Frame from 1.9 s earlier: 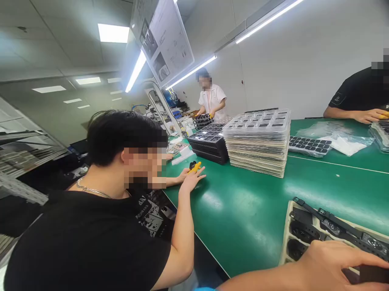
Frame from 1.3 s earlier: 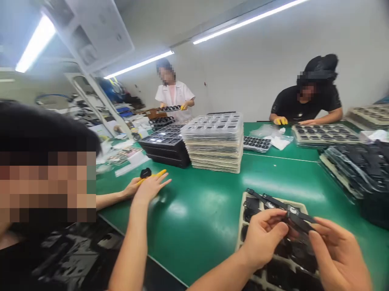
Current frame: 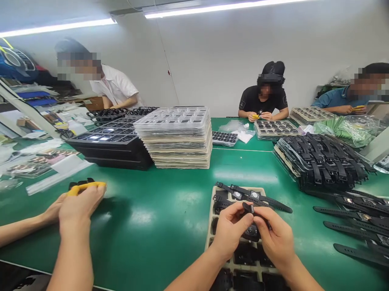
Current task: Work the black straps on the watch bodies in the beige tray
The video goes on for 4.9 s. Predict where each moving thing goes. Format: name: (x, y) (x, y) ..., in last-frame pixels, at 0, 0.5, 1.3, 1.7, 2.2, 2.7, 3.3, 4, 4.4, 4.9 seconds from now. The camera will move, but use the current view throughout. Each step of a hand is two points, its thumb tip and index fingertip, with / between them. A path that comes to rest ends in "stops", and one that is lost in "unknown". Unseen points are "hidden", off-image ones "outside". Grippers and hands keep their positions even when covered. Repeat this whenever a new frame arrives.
black smartwatch with strap: (250, 220) (255, 239) (255, 242) (261, 238) (261, 237) (258, 217) (254, 216) (244, 214) (255, 218) (260, 221)
left hand: (255, 215)/(253, 205) (260, 222)/(263, 229) (263, 221)/(267, 238) (263, 224)/(270, 240) (263, 226)/(269, 240) (258, 221)/(260, 214) (252, 220)/(254, 210) (241, 209)/(240, 197) (250, 223)/(249, 199) (264, 238)/(262, 209)
right hand: (254, 218)/(249, 212) (259, 214)/(258, 222) (263, 201)/(261, 215) (274, 194)/(268, 203) (274, 193)/(268, 202) (263, 204)/(256, 201) (259, 208)/(245, 207) (250, 230)/(243, 204) (253, 220)/(251, 219) (268, 214)/(257, 209)

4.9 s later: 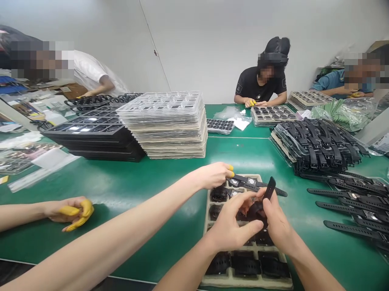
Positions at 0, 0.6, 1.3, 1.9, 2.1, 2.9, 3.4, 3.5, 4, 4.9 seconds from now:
black smartwatch with strap: (257, 207) (254, 205) (261, 204) (261, 203) (256, 206) (256, 201) (256, 204) (258, 206) (279, 206) (282, 207)
left hand: (260, 223)/(258, 196) (254, 212)/(255, 208) (252, 205)/(250, 195) (253, 209)/(253, 198) (250, 206)/(251, 196) (248, 202)/(250, 194) (246, 201)/(250, 193) (245, 200)/(249, 193) (243, 205)/(250, 202) (248, 208)/(256, 208)
right hand: (264, 200)/(253, 196) (255, 197)/(252, 196) (263, 197)/(268, 173) (268, 198)/(259, 200) (261, 201)/(252, 200) (258, 198)/(251, 189) (256, 199)/(247, 191) (256, 199)/(246, 192) (246, 203)/(245, 201) (253, 199)/(251, 200)

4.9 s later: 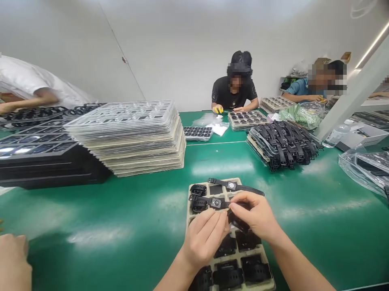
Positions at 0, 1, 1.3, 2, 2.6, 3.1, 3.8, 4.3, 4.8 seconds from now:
black smartwatch with strap: (239, 217) (228, 205) (231, 202) (231, 202) (231, 202) (231, 202) (231, 202) (231, 202) hidden
black smartwatch with strap: (232, 185) (232, 185) (232, 185) (230, 220) (230, 205) (231, 203) (218, 215) (226, 220) (226, 212)
left hand: (224, 217)/(230, 216) (210, 209)/(216, 209) (209, 207)/(215, 208) (206, 201)/(223, 205) (209, 201)/(214, 199) (214, 201)/(234, 253) (215, 200)/(219, 198) (219, 207)/(223, 197) (228, 218)/(227, 197)
right hand: (229, 207)/(228, 208) (228, 193)/(230, 198) (230, 187)/(237, 186) (238, 204)/(232, 215) (239, 197)/(231, 206) (240, 208)/(232, 216) (227, 224)/(226, 197) (250, 198)/(239, 189) (229, 198)/(231, 200)

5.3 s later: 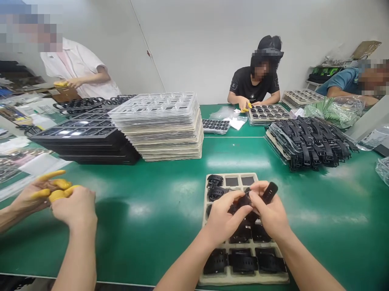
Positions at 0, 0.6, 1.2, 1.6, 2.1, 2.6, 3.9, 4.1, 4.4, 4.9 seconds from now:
black smartwatch with strap: (248, 202) (250, 202) (246, 203) (246, 205) (249, 207) (250, 208) (252, 224) (249, 224) (248, 221) (248, 204)
left hand: (248, 206)/(248, 198) (248, 206)/(249, 197) (240, 199)/(243, 193) (243, 200)/(247, 194) (246, 203)/(251, 194) (247, 204)/(249, 197) (217, 191)/(229, 204) (223, 198)/(239, 214) (249, 206)/(259, 219) (250, 206)/(253, 204)
right hand: (251, 192)/(252, 190) (257, 190)/(255, 186) (258, 191)/(247, 199) (251, 190)/(244, 200) (254, 190)/(245, 191) (256, 191)/(245, 194) (254, 191)/(251, 200) (260, 175)/(256, 183) (257, 171)/(254, 178) (251, 187)/(249, 182)

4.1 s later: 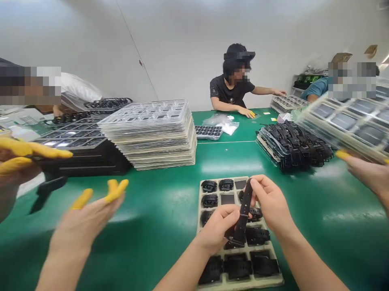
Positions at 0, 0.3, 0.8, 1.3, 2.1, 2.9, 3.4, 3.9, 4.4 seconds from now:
black smartwatch with strap: (239, 226) (240, 224) (240, 208) (244, 206) (233, 212) (242, 210) (242, 211) (242, 212) (246, 216)
left hand: (213, 203)/(230, 217) (240, 210)/(251, 222) (241, 209)/(245, 207) (236, 212)/(244, 206) (228, 202)/(229, 205) (241, 213)/(242, 207) (242, 215)/(244, 206) (240, 214)/(242, 204) (241, 211)/(241, 211)
right hand: (250, 178)/(247, 186) (246, 175)/(245, 182) (242, 191)/(240, 186) (243, 197)/(242, 202) (237, 218)/(229, 201) (245, 204)/(243, 208) (249, 210)/(241, 204) (248, 207)/(242, 208) (250, 204)/(240, 206)

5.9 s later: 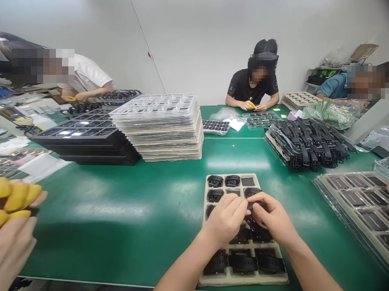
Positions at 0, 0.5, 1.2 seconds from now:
black smartwatch with strap: (254, 215) (263, 223) (247, 180)
left hand: (245, 208)/(249, 211) (250, 217)/(245, 227) (224, 204)/(229, 215)
right hand: (250, 204)/(247, 204) (253, 210)/(253, 215) (244, 175)/(245, 176)

